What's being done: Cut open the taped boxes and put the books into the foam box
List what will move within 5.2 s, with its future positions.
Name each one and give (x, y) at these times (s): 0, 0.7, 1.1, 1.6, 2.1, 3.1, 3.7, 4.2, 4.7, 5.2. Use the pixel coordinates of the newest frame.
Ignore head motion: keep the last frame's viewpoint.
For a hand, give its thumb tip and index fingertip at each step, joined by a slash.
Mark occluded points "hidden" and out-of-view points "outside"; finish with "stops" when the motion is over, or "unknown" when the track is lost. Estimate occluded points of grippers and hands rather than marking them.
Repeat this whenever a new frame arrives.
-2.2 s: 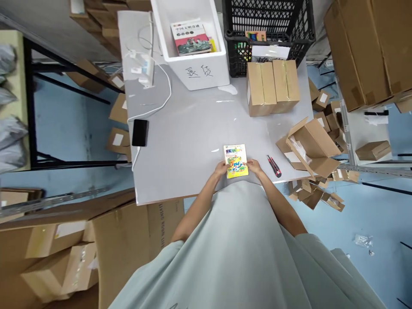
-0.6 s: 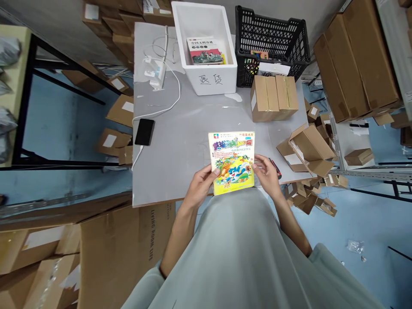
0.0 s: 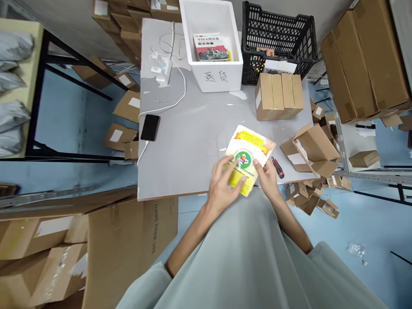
yellow picture book: (248, 159) (244, 165) (233, 159) (247, 164) (245, 161) (257, 164) (240, 158) (231, 141) (227, 111) (205, 45)
left hand: (242, 176)/(238, 160) (228, 171)/(230, 167) (230, 168)/(228, 164) (233, 169)/(231, 158) (235, 173)/(231, 167) (245, 166)/(241, 158) (226, 150)/(223, 150) (229, 134)/(221, 133) (205, 102)/(204, 102) (205, 85)/(201, 82)
right hand: (254, 160)/(251, 157) (256, 160)/(250, 155) (247, 165)/(246, 155) (257, 160)/(249, 157) (253, 170)/(249, 160) (257, 152)/(240, 165) (257, 155)/(249, 159) (230, 155)/(230, 142) (227, 90)/(228, 92) (228, 90)/(228, 92)

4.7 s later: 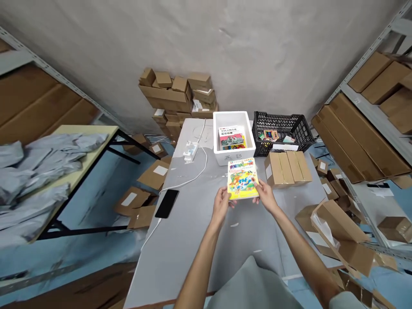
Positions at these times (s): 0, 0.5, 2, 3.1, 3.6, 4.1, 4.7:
yellow picture book: (243, 179) (229, 132) stops
open empty cardboard box: (333, 233) (333, 233) (383, 242) hidden hidden hidden hidden
taped cardboard box: (299, 168) (299, 168) (299, 168) (299, 168) (300, 168) (296, 167) (315, 200)
left hand: (232, 192)/(229, 188) (232, 176)/(228, 172) (360, 243)/(352, 226) (279, 248)/(270, 247) (276, 240)/(267, 238) (284, 235)/(274, 234) (270, 245)/(262, 244)
right hand: (252, 184)/(250, 178) (252, 182)/(250, 178) (390, 274)/(372, 261) (310, 225)/(303, 222) (299, 180)/(305, 173) (289, 179)/(302, 175) (313, 213)/(325, 208)

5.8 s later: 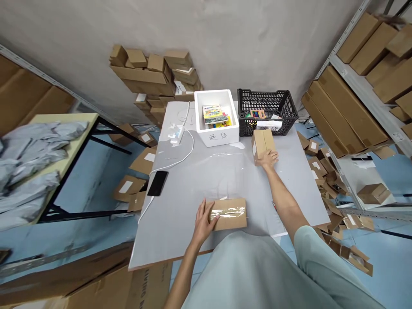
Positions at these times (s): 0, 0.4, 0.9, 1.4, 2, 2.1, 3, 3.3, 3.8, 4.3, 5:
taped cardboard box: (228, 214) (227, 213) (227, 214) (227, 213) (228, 212) (228, 213) (231, 206) (232, 207) (235, 214) (235, 208) (235, 209)
left hand: (216, 215)/(214, 204) (216, 214)/(211, 203) (215, 213)/(210, 203) (216, 213)/(211, 202) (218, 222)/(206, 210) (218, 230)/(209, 213) (215, 224)/(210, 216) (221, 231)/(216, 222) (215, 225)/(214, 217) (215, 214)/(213, 208) (219, 228)/(218, 216)
right hand: (256, 159)/(272, 150) (252, 157)/(270, 148) (268, 156)/(264, 139) (261, 156)/(274, 150) (243, 223)/(248, 205) (240, 226)/(247, 203) (249, 212)/(250, 207) (249, 221)/(249, 210) (256, 214)/(255, 212) (253, 203)/(254, 202) (252, 221)/(251, 212)

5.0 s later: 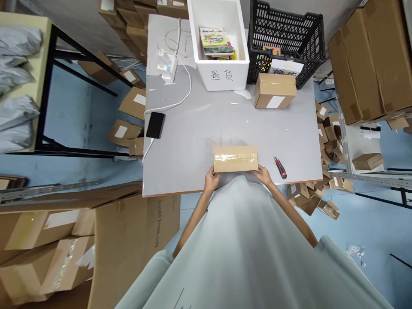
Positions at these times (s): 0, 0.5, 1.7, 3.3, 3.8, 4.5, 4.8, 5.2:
taped cardboard box: (236, 159) (236, 159) (236, 157) (263, 149) (240, 154) (236, 155) (249, 155) (242, 156)
left hand: (220, 172)/(219, 162) (217, 162)/(217, 156) (214, 162)/(215, 158) (249, 159)/(248, 154) (230, 164)/(229, 164) (214, 163)/(215, 163) (229, 158)/(228, 158) (225, 160)/(225, 158)
right hand: (251, 170)/(250, 163) (255, 160)/(253, 159) (255, 159)/(255, 157) (282, 151)/(272, 151) (259, 143)/(248, 150) (247, 157)/(254, 145) (269, 158)/(269, 150) (261, 152)/(257, 152)

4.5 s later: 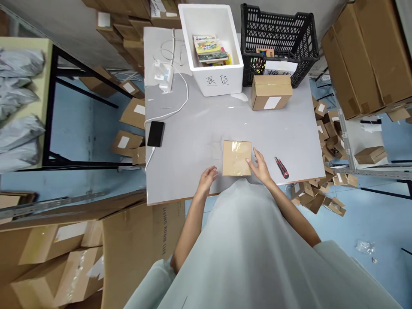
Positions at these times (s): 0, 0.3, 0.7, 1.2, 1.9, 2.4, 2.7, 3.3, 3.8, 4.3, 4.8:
taped cardboard box: (237, 158) (250, 157) (242, 158) (232, 160) (244, 156) (234, 159) (235, 159) (221, 161) (242, 161) stops
red and black utility knife: (282, 168) (282, 168) (282, 168) (282, 168) (282, 168) (282, 168) (282, 168) (282, 168) (282, 168) (281, 164) (263, 156)
left hand: (216, 167)/(217, 166) (230, 161)/(230, 161) (226, 163)/(226, 161) (216, 167)/(215, 164) (235, 161)/(230, 157) (229, 169)/(221, 158) (228, 165)/(222, 156) (223, 150)/(199, 137) (237, 179)/(217, 151) (234, 181)/(218, 156) (234, 183)/(222, 154)
right hand: (248, 159)/(254, 147) (269, 158)/(269, 151) (261, 153)/(257, 153) (249, 162)/(247, 156) (256, 161)/(256, 152) (245, 167)/(245, 156) (247, 167)/(246, 158) (247, 161)/(244, 161) (260, 159)/(260, 155) (278, 167)/(282, 163) (263, 161)/(264, 155)

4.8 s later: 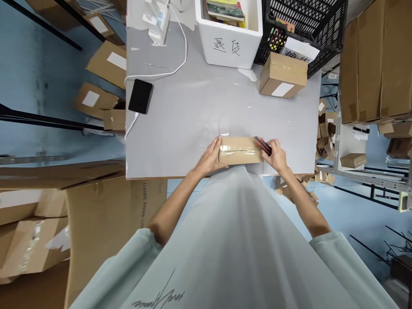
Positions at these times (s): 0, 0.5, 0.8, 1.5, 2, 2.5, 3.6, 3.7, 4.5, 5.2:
red and black utility knife: (264, 147) (231, 152) (230, 153) (224, 153) (270, 151) (275, 151) (270, 153) (270, 153) (267, 159) (264, 155)
left hand: (230, 169)/(221, 136) (228, 163)/(218, 137) (228, 163)/(222, 139) (226, 161)/(221, 140) (228, 162)/(219, 137) (225, 162)/(220, 145) (228, 168)/(209, 147) (229, 166)/(210, 146) (247, 152)/(255, 137) (250, 152)/(249, 139)
right hand: (263, 151)/(264, 145) (240, 153)/(234, 151) (238, 154)/(233, 153) (224, 158)/(226, 157) (271, 152)/(264, 152) (279, 154)/(271, 152) (267, 155)/(266, 153) (267, 156)/(267, 153) (262, 161)/(262, 157) (260, 160)/(260, 154)

